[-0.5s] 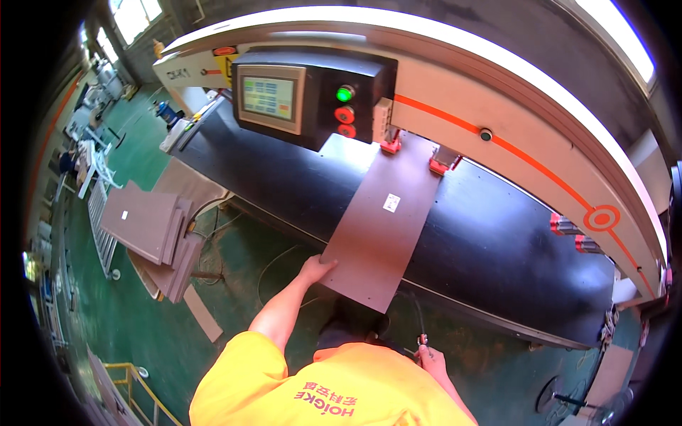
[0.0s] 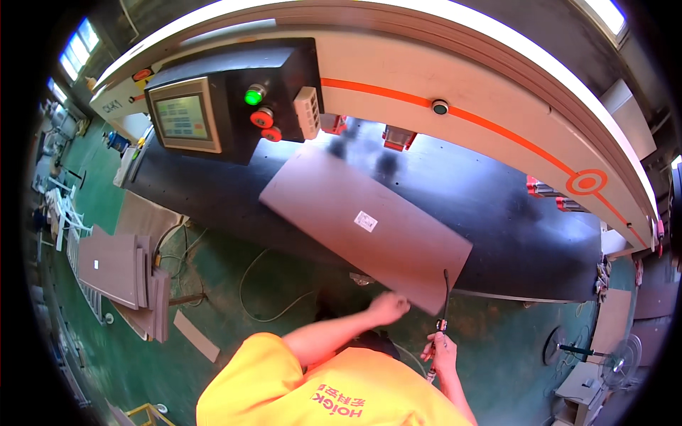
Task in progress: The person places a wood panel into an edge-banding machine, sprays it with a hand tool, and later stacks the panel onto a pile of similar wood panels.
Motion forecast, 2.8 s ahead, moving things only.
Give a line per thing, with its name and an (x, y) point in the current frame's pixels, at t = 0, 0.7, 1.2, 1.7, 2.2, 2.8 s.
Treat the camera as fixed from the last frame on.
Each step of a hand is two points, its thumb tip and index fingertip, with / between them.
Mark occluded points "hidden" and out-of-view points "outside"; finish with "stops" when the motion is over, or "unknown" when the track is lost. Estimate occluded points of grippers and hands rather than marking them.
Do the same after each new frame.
brown wood panel with white label: (365, 226) (361, 237) (342, 219) (345, 215) (345, 215) (355, 212)
air blow gun with black nozzle: (441, 327) (384, 272) (369, 280) (419, 261) (435, 205) hidden
left hand: (408, 303)/(404, 300) (301, 299)/(292, 273) (307, 305)/(327, 280) (309, 299)/(330, 272) (311, 297)/(331, 272) (307, 290)/(316, 263)
right hand: (440, 334)/(430, 340) (383, 280)/(391, 271) (369, 287)/(378, 276) (419, 267)/(408, 272) (443, 206)/(422, 218) (434, 309)/(433, 291)

